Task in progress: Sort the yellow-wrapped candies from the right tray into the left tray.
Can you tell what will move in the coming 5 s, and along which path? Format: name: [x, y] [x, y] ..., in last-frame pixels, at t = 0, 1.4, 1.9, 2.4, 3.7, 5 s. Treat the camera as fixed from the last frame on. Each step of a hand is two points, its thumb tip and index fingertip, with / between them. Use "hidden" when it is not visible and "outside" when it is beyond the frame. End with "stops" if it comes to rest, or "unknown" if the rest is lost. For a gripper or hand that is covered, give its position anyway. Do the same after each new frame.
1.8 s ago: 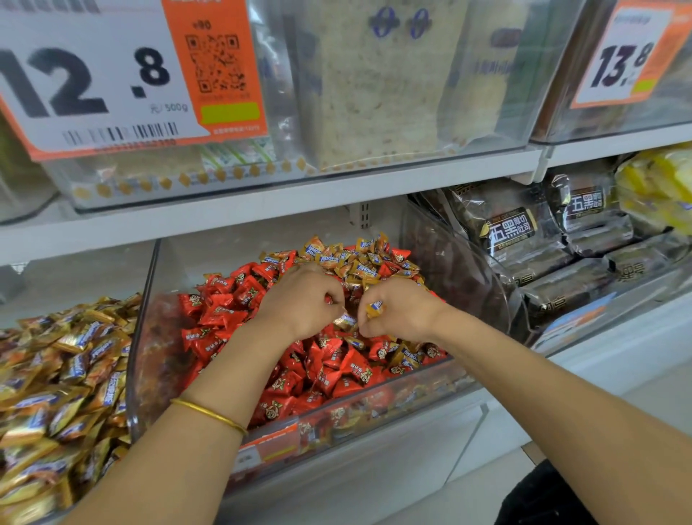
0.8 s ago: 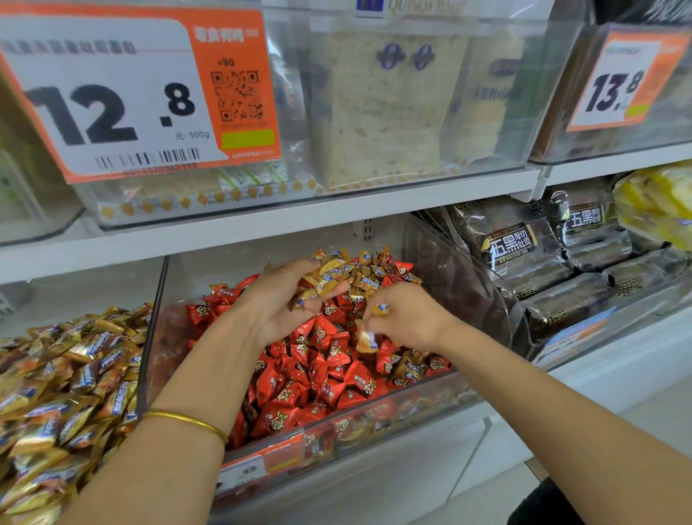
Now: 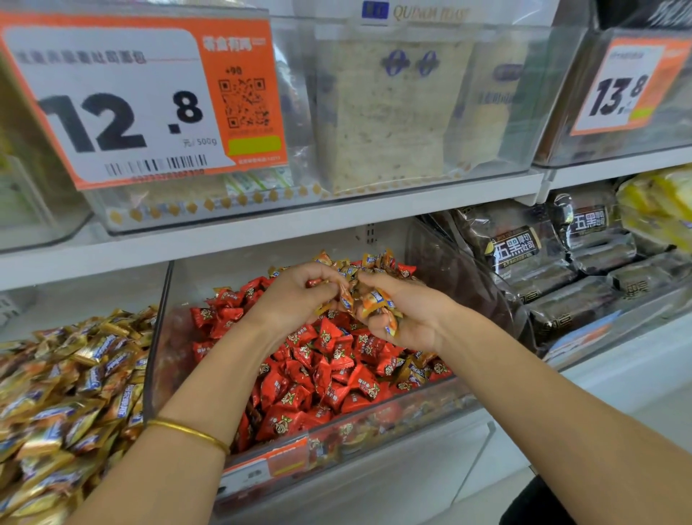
handful of yellow-wrapped candies: [330, 292] [373, 290] [353, 282] [350, 274] [320, 279] [291, 277]
handful of yellow-wrapped candies: [378, 310] [409, 285] [390, 304] [427, 296] [387, 264] [398, 281]
left hand: [339, 284]/[352, 286] [374, 291]/[383, 279] [359, 273]/[356, 274] [360, 254]/[361, 258] [321, 277]/[320, 270] [296, 276]/[286, 272]
right hand: [352, 281]/[350, 290] [387, 298]/[386, 298] [375, 316]/[383, 300] [405, 269]/[399, 281] [364, 278]/[367, 271] [369, 259]/[369, 258]

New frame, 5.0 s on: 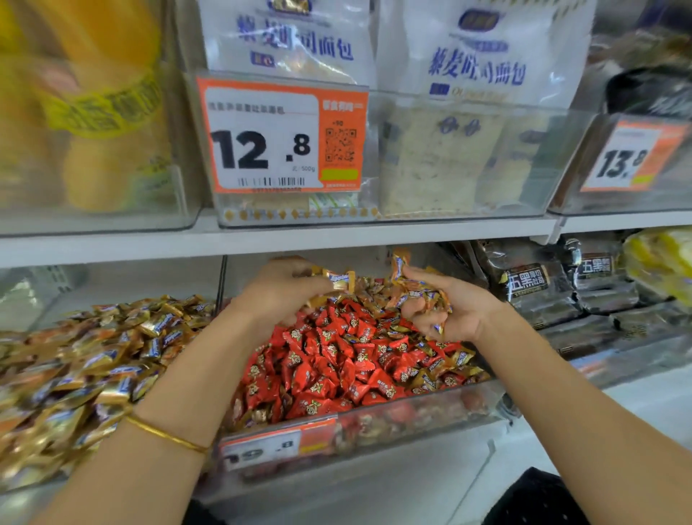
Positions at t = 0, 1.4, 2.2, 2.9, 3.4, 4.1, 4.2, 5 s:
handful of yellow-wrapped candies: hidden hidden [392, 357] [399, 315] [415, 364] [397, 315] [391, 314] [379, 303]
left hand: [336, 281]/[330, 276] [272, 301]/[289, 290] [395, 366]/[402, 347] [403, 323]/[398, 318] [422, 374]/[427, 363] [411, 300]/[413, 300] [408, 297]/[409, 300] [385, 276]/[393, 290]
right hand: [398, 274]/[398, 274] [358, 295]/[340, 288] [432, 370]/[413, 334] [428, 345]/[413, 322] [429, 308]/[433, 324] [438, 368]/[429, 385] [433, 368]/[426, 388] [412, 328]/[405, 326]

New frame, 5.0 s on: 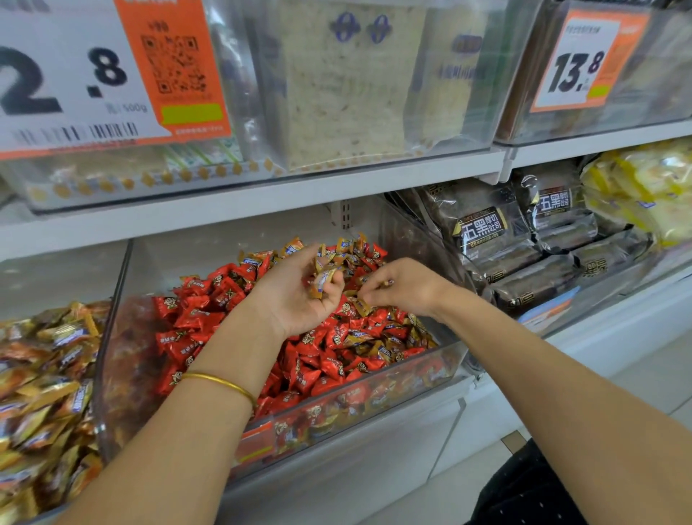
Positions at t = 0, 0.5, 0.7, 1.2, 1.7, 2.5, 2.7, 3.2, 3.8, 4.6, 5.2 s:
handful of yellow-wrapped candies: [322, 276] [318, 281] [318, 259] [334, 281] [350, 303] [328, 288] [327, 298] [359, 330] [355, 309] [323, 282] [318, 273]
handful of yellow-wrapped candies: hidden [371, 299] [390, 276] [413, 280] [387, 296] [375, 293] [381, 287] [405, 284] [408, 284] [394, 330] [368, 341]
left hand: [325, 245]/[336, 259] [329, 267]/[329, 263] [331, 261]/[340, 256] [359, 296]/[360, 294] [357, 277]/[364, 288] [332, 260]/[332, 266] [348, 284]/[354, 285] [362, 339]/[367, 320] [360, 299]/[357, 295] [332, 268]/[329, 269] [325, 259]/[323, 263]
right hand: [365, 297]/[359, 296] [364, 314]/[360, 296] [371, 281]/[365, 277] [389, 243]/[392, 260] [378, 305]/[375, 301] [383, 287]/[384, 294] [382, 288]/[391, 284] [386, 266]/[374, 246] [397, 239]/[380, 256] [401, 340]/[371, 335] [349, 366]/[331, 341]

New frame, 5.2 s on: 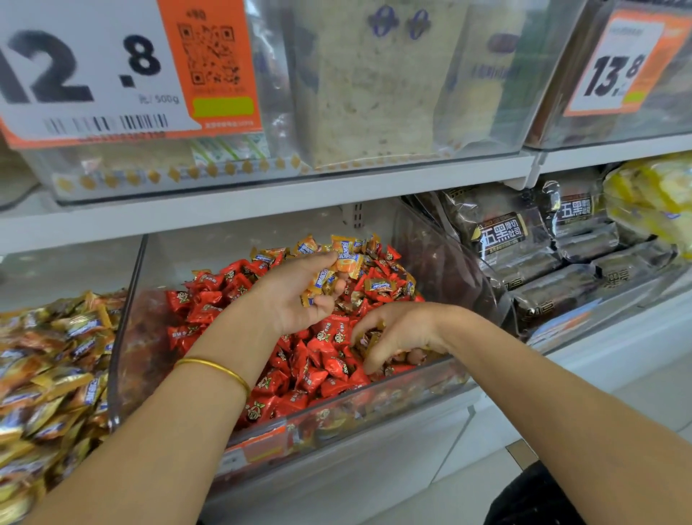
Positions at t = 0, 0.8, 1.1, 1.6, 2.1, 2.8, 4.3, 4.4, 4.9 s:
handful of yellow-wrapped candies: [333, 273] [292, 255] [298, 266] [271, 272] outside hidden hidden hidden hidden
handful of yellow-wrapped candies: [381, 344] [370, 297] [373, 291] [359, 276] [46, 342] hidden hidden hidden hidden
handful of yellow-wrapped candies: hidden hidden hidden hidden hidden hidden hidden [311, 253] [319, 292]
left hand: [341, 259]/[339, 263] [297, 238]/[297, 240] [305, 253]/[301, 255] [278, 254]/[275, 255] outside outside [296, 276]/[280, 289] [278, 263]/[274, 256] [284, 302]/[289, 283]
right hand: [361, 369]/[342, 343] [345, 272]/[339, 267] [358, 265]/[354, 260] [348, 253]/[340, 257] [0, 317]/outside [27, 290]/[6, 293] [333, 256]/[309, 229] [323, 267]/[295, 235] [329, 310]/[295, 280]

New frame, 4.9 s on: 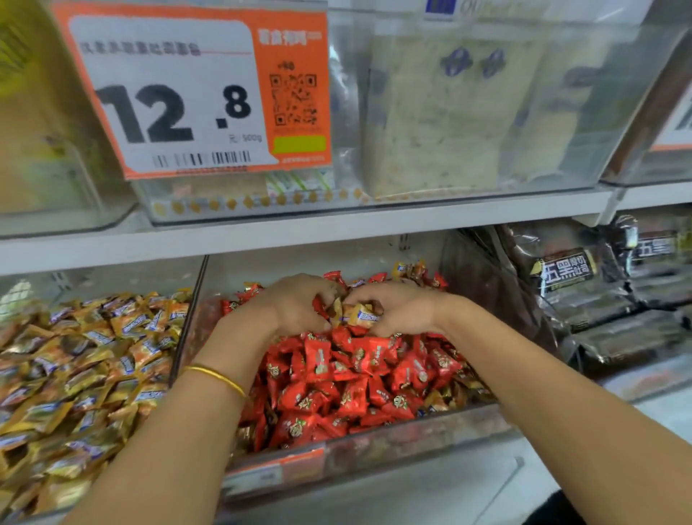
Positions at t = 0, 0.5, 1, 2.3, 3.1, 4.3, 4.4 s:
handful of yellow-wrapped candies: [334, 310] hidden hidden hidden [335, 328] [365, 324] [367, 317]
handful of yellow-wrapped candies: [362, 314] [374, 323] [389, 309] [362, 313] [405, 305] [400, 333] [400, 332]
left hand: [327, 320]/[334, 302] [318, 300]/[329, 299] [322, 321]/[330, 302] [345, 342]/[351, 332] [344, 314]/[342, 319] [360, 335]/[379, 319] [369, 325]/[376, 310]
right hand: [371, 333]/[340, 299] [368, 341]/[355, 311] [379, 307]/[363, 295] [359, 314]/[338, 297] [382, 302]/[392, 300] [391, 346]/[380, 322] [393, 344]/[382, 326]

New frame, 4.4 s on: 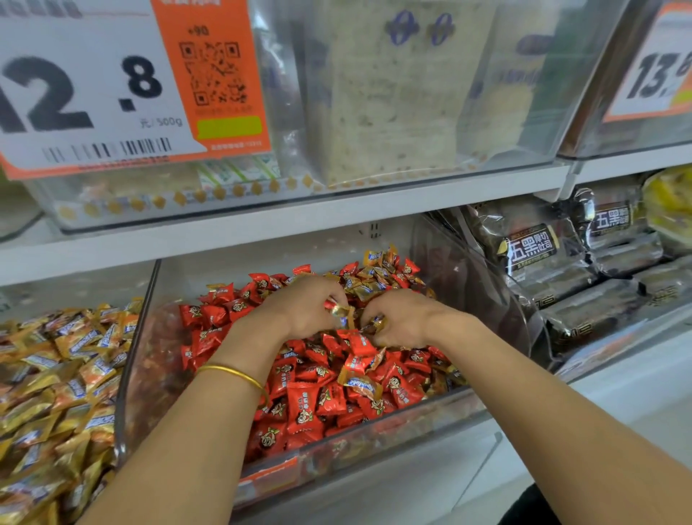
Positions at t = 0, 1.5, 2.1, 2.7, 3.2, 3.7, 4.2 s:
handful of yellow-wrapped candies: [339, 311] hidden [356, 326] [340, 304] [336, 315] [333, 326] [334, 325]
handful of yellow-wrapped candies: [374, 323] [415, 296] [412, 324] [383, 275] [355, 297] [349, 310] [364, 302]
left hand: [342, 319]/[348, 303] [326, 326]/[325, 327] [366, 327]/[362, 320] [344, 311]/[363, 303] [348, 343]/[340, 322] [345, 345]/[336, 324] [345, 337]/[338, 329]
right hand: [368, 336]/[356, 318] [396, 296]/[394, 276] [398, 350]/[397, 332] [363, 298]/[359, 282] [338, 315]/[336, 295] [336, 339]/[331, 301] [360, 317]/[344, 294]

